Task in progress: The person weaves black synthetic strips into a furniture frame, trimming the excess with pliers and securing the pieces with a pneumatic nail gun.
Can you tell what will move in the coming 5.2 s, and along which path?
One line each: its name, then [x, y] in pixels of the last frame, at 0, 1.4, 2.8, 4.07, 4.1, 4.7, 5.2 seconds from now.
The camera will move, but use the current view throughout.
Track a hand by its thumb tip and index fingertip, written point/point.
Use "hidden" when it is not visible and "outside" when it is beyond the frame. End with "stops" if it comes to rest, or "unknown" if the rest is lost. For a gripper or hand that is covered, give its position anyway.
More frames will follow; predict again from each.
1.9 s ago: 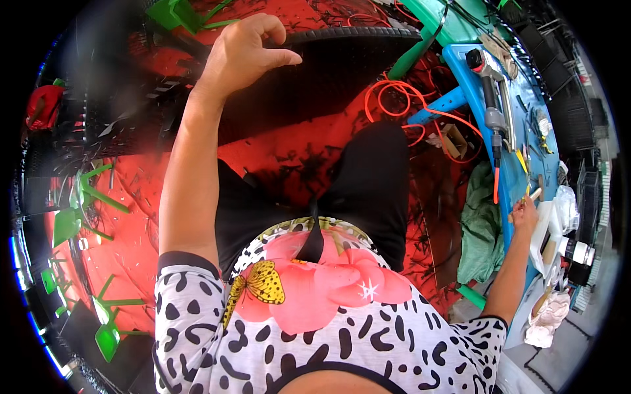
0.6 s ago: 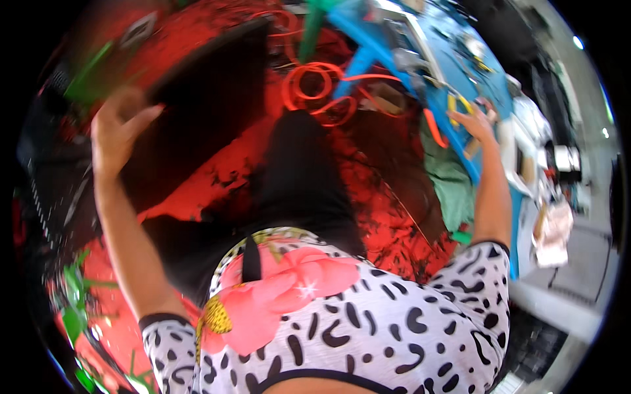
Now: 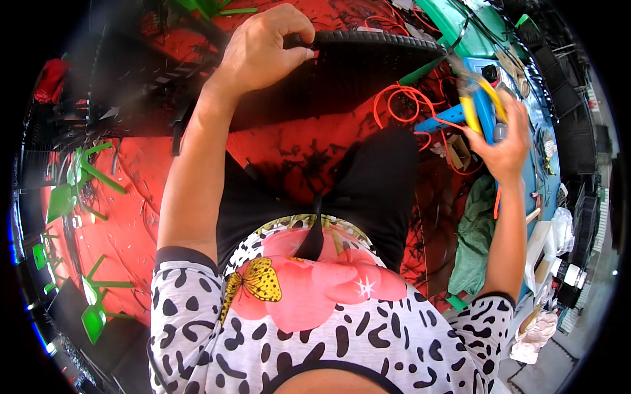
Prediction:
yellow-handled pliers: [477, 97] [498, 95] [531, 214] stops
black woven furniture frame: [276, 84] [275, 84] [238, 80] [209, 97] [217, 93] [207, 77] [180, 111]
black synthetic strip: hidden hidden hidden [368, 8] [360, 4] outside [360, 50]
left hand: [305, 55]/[306, 40] [305, 30]/[294, 40] [344, 138]/[347, 127] [328, 114]/[340, 98] [329, 134]/[342, 118] [332, 69]/[332, 61] [341, 84]/[332, 68]
right hand: [473, 122]/[499, 90] [491, 111]/[516, 94] [322, 43]/[319, 10] [337, 17]/[363, 27] [333, 15]/[354, 24] [340, 7]/[364, 23] [350, 53]/[360, 57]

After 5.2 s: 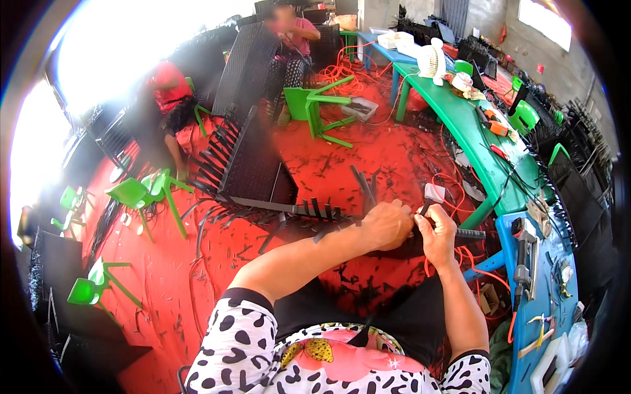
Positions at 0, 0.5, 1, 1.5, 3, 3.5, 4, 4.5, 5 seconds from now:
black woven furniture frame: [291, 212] [286, 217] [321, 211] [332, 232] [341, 221] [340, 219] [339, 217] [340, 219] [333, 224]
black synthetic strip: [424, 211] [429, 219] [430, 198] [429, 197] [409, 208] [405, 208] [406, 211] [403, 217] [400, 224]
left hand: [405, 234]/[402, 221] [406, 232]/[404, 221] [408, 230]/[402, 216] [413, 241]/[404, 228] [391, 229]/[409, 218] unknown
right hand: [417, 213]/[423, 216] [419, 221]/[421, 224] [422, 200]/[420, 213] [421, 205]/[424, 217] [413, 203]/[406, 201] [405, 208]/[398, 204] [407, 213]/[397, 209] [411, 223]/[394, 224] [407, 231]/[412, 228]

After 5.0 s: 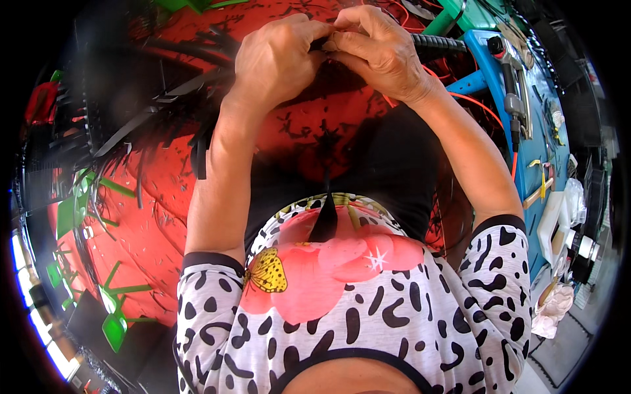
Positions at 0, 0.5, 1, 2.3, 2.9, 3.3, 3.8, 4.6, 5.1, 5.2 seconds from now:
black woven furniture frame: [212, 89] [209, 92] [215, 81] [213, 74] [218, 82] [217, 88] [222, 93] [227, 103] [219, 89] [224, 77]
black synthetic strip: [320, 43] [333, 41] [326, 31] [330, 34] [334, 39] [332, 47] [342, 53] [348, 60] [339, 44] [339, 40]
left hand: [318, 50]/[326, 30] [319, 51]/[326, 28] [328, 41]/[317, 24] [312, 40]/[314, 26] [322, 45]/[324, 31] [327, 60]/[321, 44] [337, 62]/[331, 51] [346, 73]/[350, 55] [336, 56]/[341, 35] [339, 49]/[343, 27]
right hand: [334, 49]/[341, 43] [351, 36]/[354, 34] [327, 12]/[327, 6] [334, 46]/[333, 19] [345, 43]/[348, 21] [341, 44]/[346, 38] [344, 52]/[341, 45] [355, 54]/[356, 47] [350, 57]/[348, 25] [345, 49]/[339, 21]

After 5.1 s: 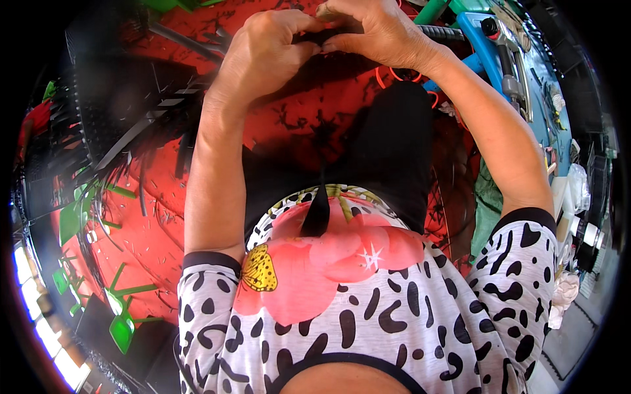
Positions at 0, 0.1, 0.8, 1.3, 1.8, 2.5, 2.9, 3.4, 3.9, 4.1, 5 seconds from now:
yellow-handled pliers: [544, 169] [544, 169] [544, 169] [544, 169] [544, 169] [544, 169] [544, 169] [544, 169] [544, 169] [544, 169] [344, 5]
gray pneumatic nail gun: [505, 61] [505, 61] [508, 63] [513, 62] [395, 60] [312, 68] [286, 78] [539, 71] [540, 85] [509, 71] [509, 71]
black woven furniture frame: [197, 94] [202, 81] [223, 75] [215, 87] [203, 97] [202, 107] [204, 105] [221, 79] [251, 63] [235, 65] [208, 78]
black synthetic strip: [314, 36] [314, 32] [290, 31] [299, 28] [320, 30] [323, 34] [318, 31] [311, 27] hidden hidden [300, 15]
left hand: [312, 49]/[315, 28] [315, 42]/[318, 19] [289, 37]/[287, 22] [299, 34]/[298, 20] [307, 39]/[306, 6] [313, 41]/outside [306, 32]/outside [315, 36]/outside [258, 38]/[252, 4] [238, 30]/outside [287, 11]/outside
right hand: [327, 49]/[323, 16] [321, 41]/[313, 13] [494, 63]/[508, 65] [508, 90]/[509, 87] [446, 154]/[443, 131] [435, 140]/[432, 123] [417, 131]/[424, 124] [519, 75]/[524, 75] [510, 67]/[528, 69] [529, 124]/[542, 138] [394, 30]/outside

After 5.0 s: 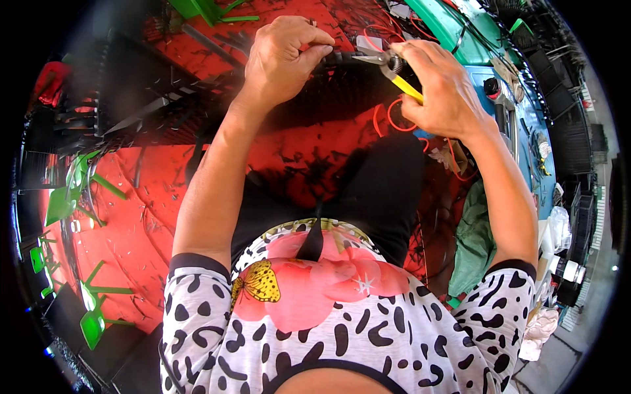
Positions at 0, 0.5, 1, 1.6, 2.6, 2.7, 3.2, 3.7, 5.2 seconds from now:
yellow-handled pliers: [394, 71] [363, 65] [405, 61] [528, 206] stops
black woven furniture frame: [242, 94] [242, 93] [249, 102] [249, 102] [238, 105] [239, 107] [231, 117] [237, 116] [239, 117]
black synthetic strip: [333, 55] [328, 57] [320, 33] [295, 52] hidden hidden hidden hidden hidden
black synthetic strip: hidden hidden hidden [308, 36] [365, 36] [363, 40] [379, 47] [382, 58] [327, 63]
left hand: [322, 49]/[331, 31] [322, 51]/[320, 49] [321, 56]/[318, 55] [289, 37]/[287, 42] [334, 70]/[336, 48] [330, 73]/[331, 50] [333, 91]/[330, 72] [339, 87]/[332, 72] [335, 101]/[345, 81]
right hand: [410, 84]/[401, 44] [378, 76]/[364, 39] [399, 62]/[401, 39] [453, 93]/[461, 72] [350, 45]/[363, 54] [351, 48]/[362, 58] [371, 47]/[367, 56] [380, 62]/[378, 80] [325, 54]/[329, 66]

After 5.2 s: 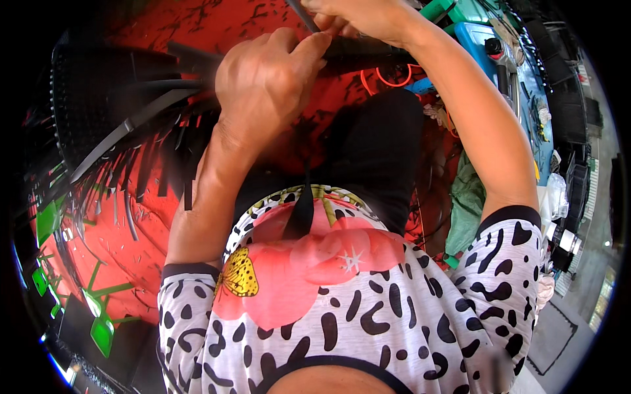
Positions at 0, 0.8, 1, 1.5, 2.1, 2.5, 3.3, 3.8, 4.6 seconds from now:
black woven furniture frame: [202, 89] [188, 79] [184, 77] [183, 82] [187, 92] [187, 100] [185, 93] [186, 76] [193, 67]
black synthetic strip: [303, 16] [311, 8] [310, 8] [310, 10] [310, 12] [311, 19] [318, 4] [315, 18] hidden
left hand: [314, 57]/[325, 34] [289, 41]/[317, 11] [289, 39]/[315, 8] [300, 40]/[319, 15] [302, 40]/[325, 20] [304, 41]/[315, 26] [298, 37]/[314, 20] [292, 23]/[308, 11] [310, 6]/outside
right hand: [300, 6]/[306, 19] [317, 3]/[305, 3] outside [317, 17]/[303, 18] [326, 23]/[312, 25] [329, 29]/[319, 27] [337, 2]/outside [315, 25]/[320, 18] outside

